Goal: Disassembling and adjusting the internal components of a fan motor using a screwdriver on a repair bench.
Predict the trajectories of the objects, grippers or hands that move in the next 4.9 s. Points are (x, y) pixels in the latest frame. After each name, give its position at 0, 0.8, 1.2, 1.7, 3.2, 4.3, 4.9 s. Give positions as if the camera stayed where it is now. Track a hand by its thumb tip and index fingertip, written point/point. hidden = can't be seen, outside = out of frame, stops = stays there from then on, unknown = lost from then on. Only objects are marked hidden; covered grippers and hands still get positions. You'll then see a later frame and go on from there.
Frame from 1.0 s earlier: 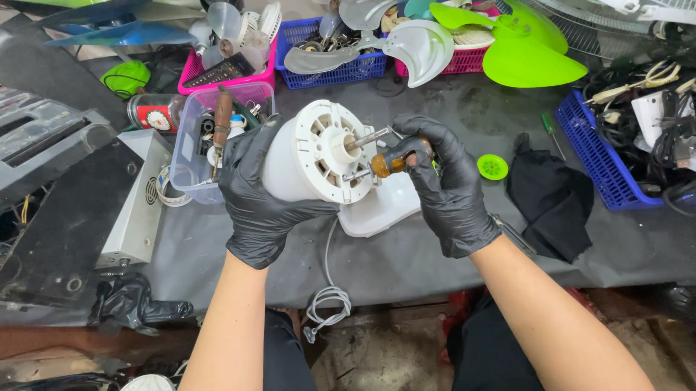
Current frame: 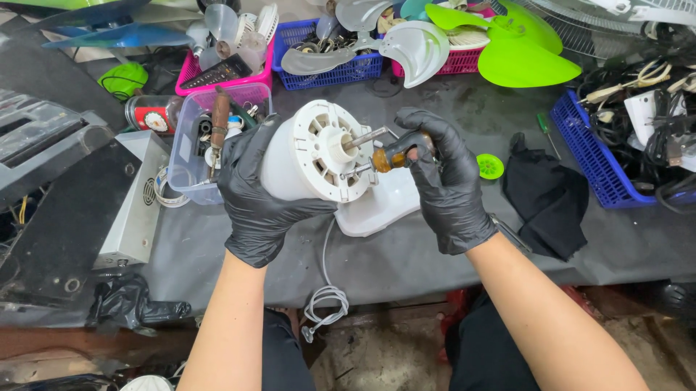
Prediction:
right hand: (411, 142)/(409, 118) (403, 170)/(393, 127) (400, 159)/(397, 130) (397, 161)/(391, 129) (405, 164)/(392, 128) (406, 149)/(406, 128) (409, 155)/(411, 122)

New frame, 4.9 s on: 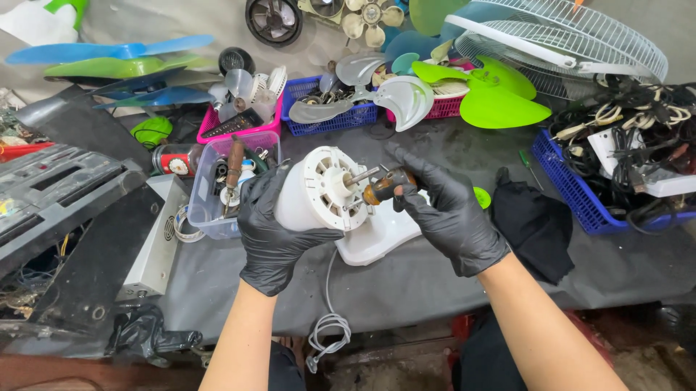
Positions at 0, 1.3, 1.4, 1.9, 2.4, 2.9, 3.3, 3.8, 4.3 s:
right hand: (395, 186)/(395, 159) (378, 195)/(376, 167) (375, 198)/(372, 170) (378, 208)/(379, 181) (386, 195)/(380, 169) (390, 194)/(374, 167) (385, 197)/(378, 176) (383, 200)/(385, 166) (387, 195)/(385, 166)

